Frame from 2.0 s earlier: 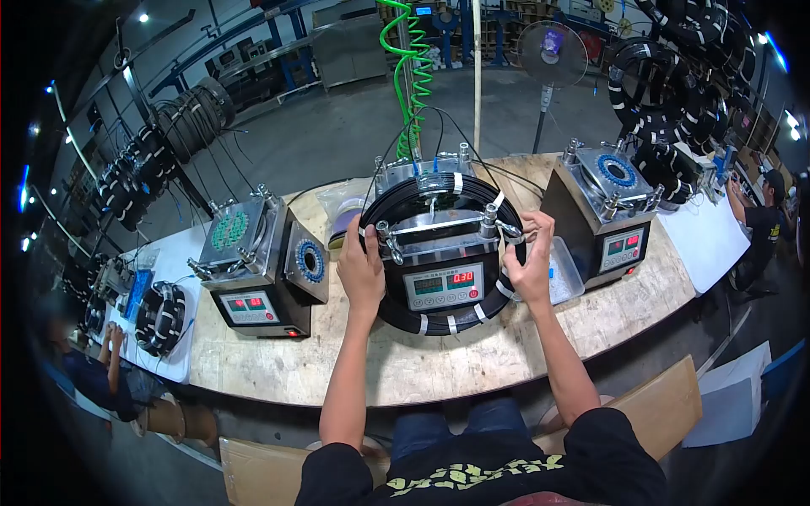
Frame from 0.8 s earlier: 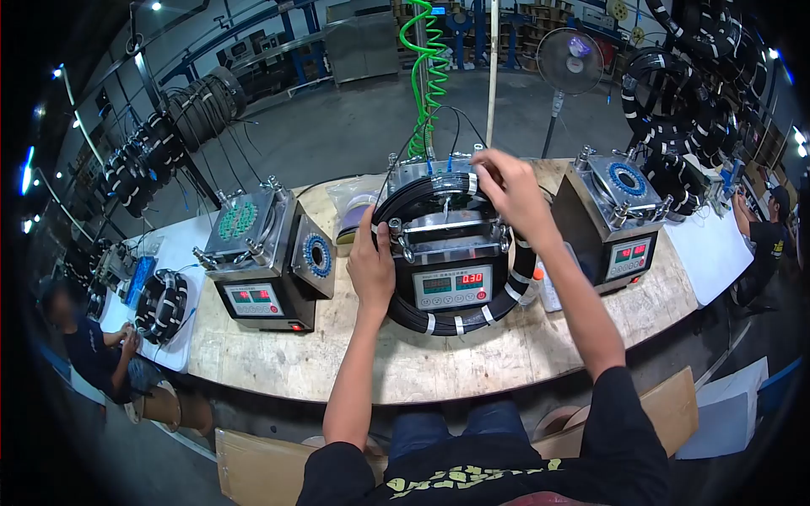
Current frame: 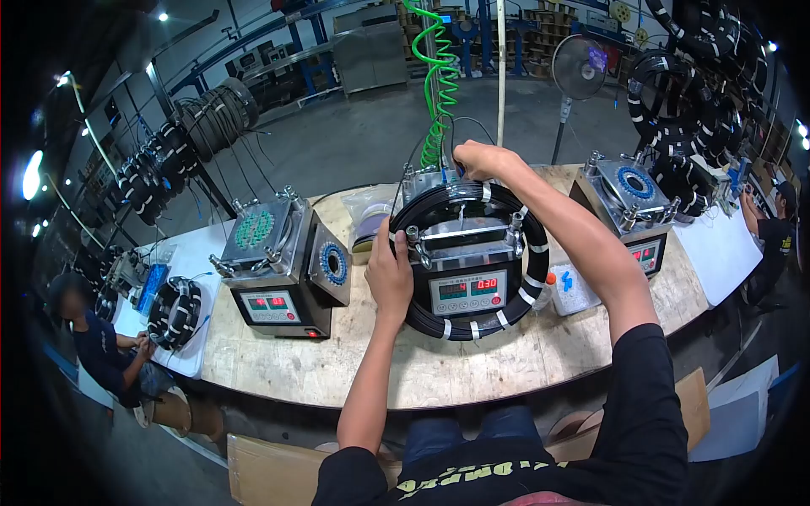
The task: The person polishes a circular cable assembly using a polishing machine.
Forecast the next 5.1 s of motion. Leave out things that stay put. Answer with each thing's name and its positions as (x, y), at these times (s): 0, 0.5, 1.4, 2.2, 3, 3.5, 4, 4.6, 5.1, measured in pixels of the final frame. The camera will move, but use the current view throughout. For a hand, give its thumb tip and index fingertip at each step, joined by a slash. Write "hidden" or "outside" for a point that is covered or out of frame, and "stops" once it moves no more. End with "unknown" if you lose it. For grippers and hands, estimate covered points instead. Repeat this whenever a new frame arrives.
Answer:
coiled black cable with white tape bands: (468, 261) (468, 262) (463, 260) (464, 262) (466, 260) (474, 373) (469, 393) stops
left hand: (400, 233)/(388, 219) (399, 232)/(387, 218) (448, 179)/(437, 171) (401, 174)/(401, 161) (402, 274)/(379, 239) (403, 389)/(381, 352) (411, 399)/(394, 366) (400, 282)/(382, 266) (438, 213)/(422, 193)
right hand: (465, 181)/(462, 171) (470, 163)/(464, 152) (543, 226)/(540, 210) (546, 222)/(544, 201) (534, 253)/(547, 219) (545, 364)/(556, 328) (523, 375)/(529, 349) (537, 222)/(532, 212) (494, 176)/(498, 187)

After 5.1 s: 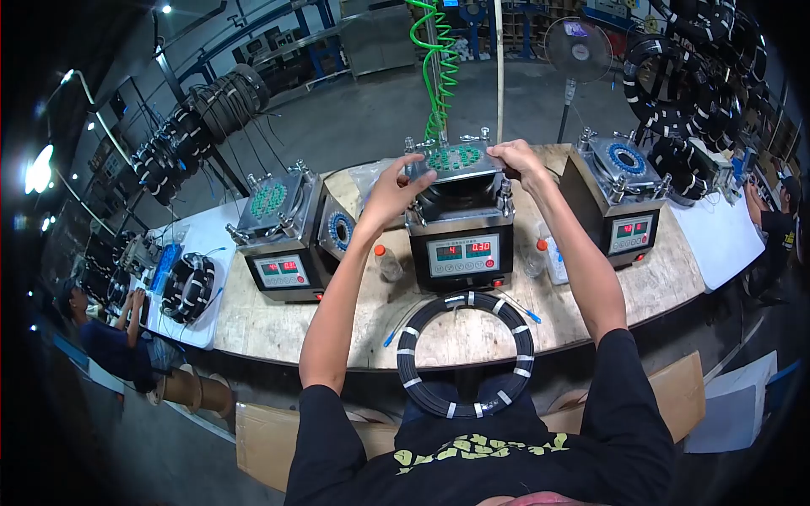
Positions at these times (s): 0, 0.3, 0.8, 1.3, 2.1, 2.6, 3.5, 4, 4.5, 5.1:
square metal polishing fixture plate with green sockets: (453, 161) (451, 151) (416, 134) (407, 129) stops
metal air gun on green coiled hose: hidden hidden hidden (443, 120) (477, 94) (466, 117) (464, 120) (516, 123) (514, 118) (489, 102)
round black rubber polishing pad: (458, 188) (458, 188) (458, 188) (458, 188) (458, 188) (458, 188) (458, 188) (464, 169) (467, 168) (432, 134)
left hand: (433, 178)/(420, 162) (444, 175)/(435, 147) (397, 149)/(393, 147) (391, 153)/(369, 145) (397, 169)/(392, 145) (397, 169)/(391, 145) (401, 167)/(386, 142) (456, 189)/(447, 168) (457, 163)/(469, 150) (427, 141)/(427, 128)
right hand: (487, 148)/(490, 158) (475, 131)/(478, 144) (476, 131)/(475, 128) (459, 118)/(447, 103) (487, 58)/(483, 71) (460, 83)/(466, 95) (452, 98)/(461, 102) (503, 101)/(507, 102) (502, 101)/(509, 104) (473, 91)/(484, 92)

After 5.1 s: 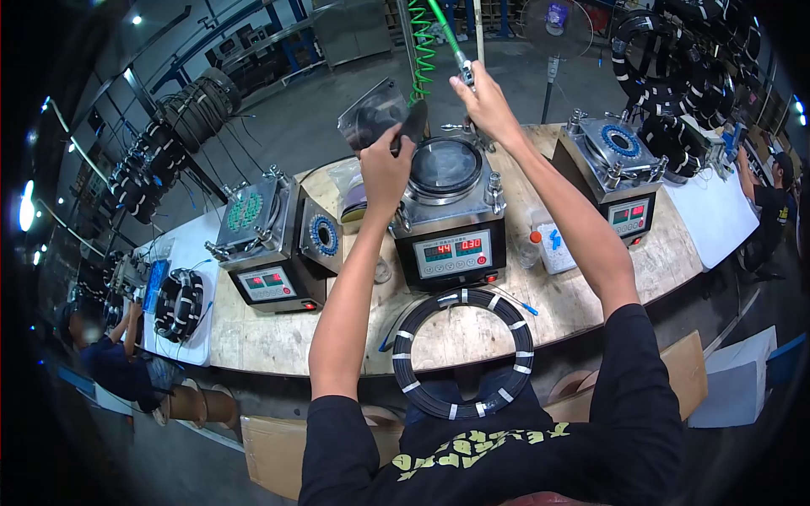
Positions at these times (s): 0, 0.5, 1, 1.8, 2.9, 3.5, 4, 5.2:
metal air gun on green coiled hose: (471, 89) (458, 75) (436, 113) hidden hidden hidden hidden hidden
round black rubber polishing pad: (410, 128) (449, 160) (450, 163) (441, 166) stops
small clear bottle with orange cap: (530, 249) (530, 249) (530, 249) (530, 249) (490, 137) (417, 131) (448, 133) (525, 247)
left hand: (405, 137)/(404, 121) (443, 186)/(444, 166) (437, 173)/(444, 161) (400, 146)/(405, 136) (379, 166)/(364, 139) (379, 165)/(366, 140) (379, 165)/(368, 141) (379, 158)/(366, 147)
right hand: (452, 78)/(465, 78) (447, 50)/(457, 52) (424, 106)/(433, 99) (490, 124)/(483, 107) (508, 144)/(491, 120) (420, 144)/(418, 141) (453, 152)/(453, 147) (535, 252)/(518, 213)

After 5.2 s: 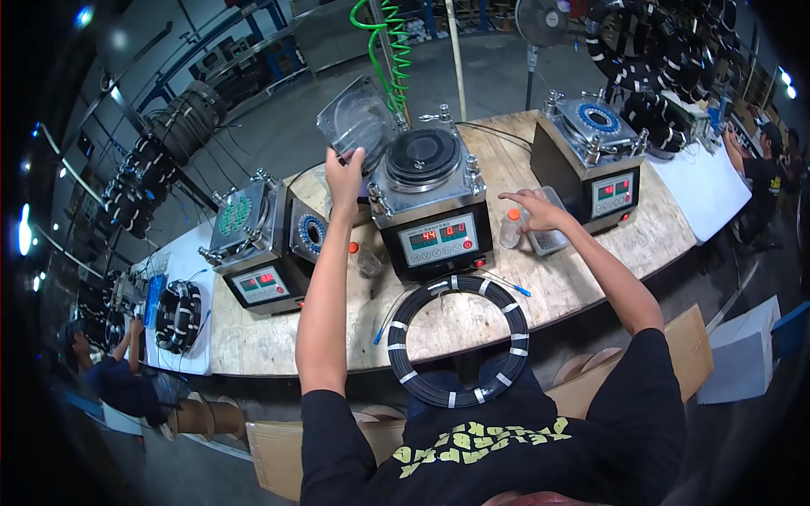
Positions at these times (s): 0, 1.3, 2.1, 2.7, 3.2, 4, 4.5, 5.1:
coiled black cable with white tape bands: (458, 340) (458, 340) (458, 340) (458, 340) (458, 340) (458, 340) (459, 341) (531, 343)
square metal polishing fixture plate with green sockets: (357, 124) (413, 137) (415, 154) stops
left hand: (360, 152)/(346, 143) (375, 146)/(363, 127) (374, 167)/(366, 152) (404, 161)/(385, 121) (393, 129)/(386, 114) (383, 281)/(378, 257) (413, 314)/(397, 307) (497, 277)/(498, 285)
right hand: (521, 234)/(501, 197) (446, 124)/(449, 106) (451, 145)/(453, 129) (434, 146)/(429, 118) (434, 127)/(427, 117) (519, 227)/(515, 211) (484, 298)/(496, 280) (607, 330)/(593, 325)

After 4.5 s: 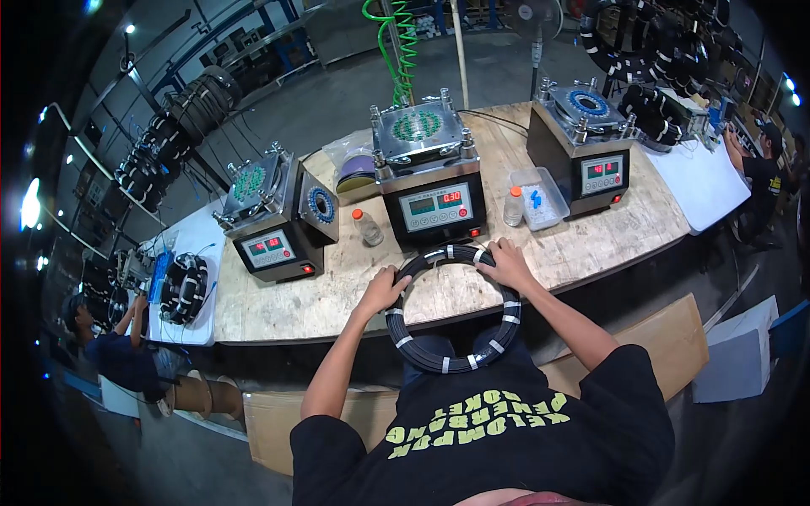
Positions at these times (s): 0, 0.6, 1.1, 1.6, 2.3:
coiled black cable with white tape bands: (453, 307) (523, 305) (625, 156) (600, 129) (615, 129)
left hand: (410, 278)/(396, 273) (488, 238)/(489, 247) (571, 110)/(573, 120) (553, 116)/(555, 125) (558, 113)/(556, 120)
right hand: (478, 266)/(490, 250) (596, 299)/(582, 294) (674, 141)/(665, 146) (641, 110)/(632, 118) (643, 110)/(633, 114)

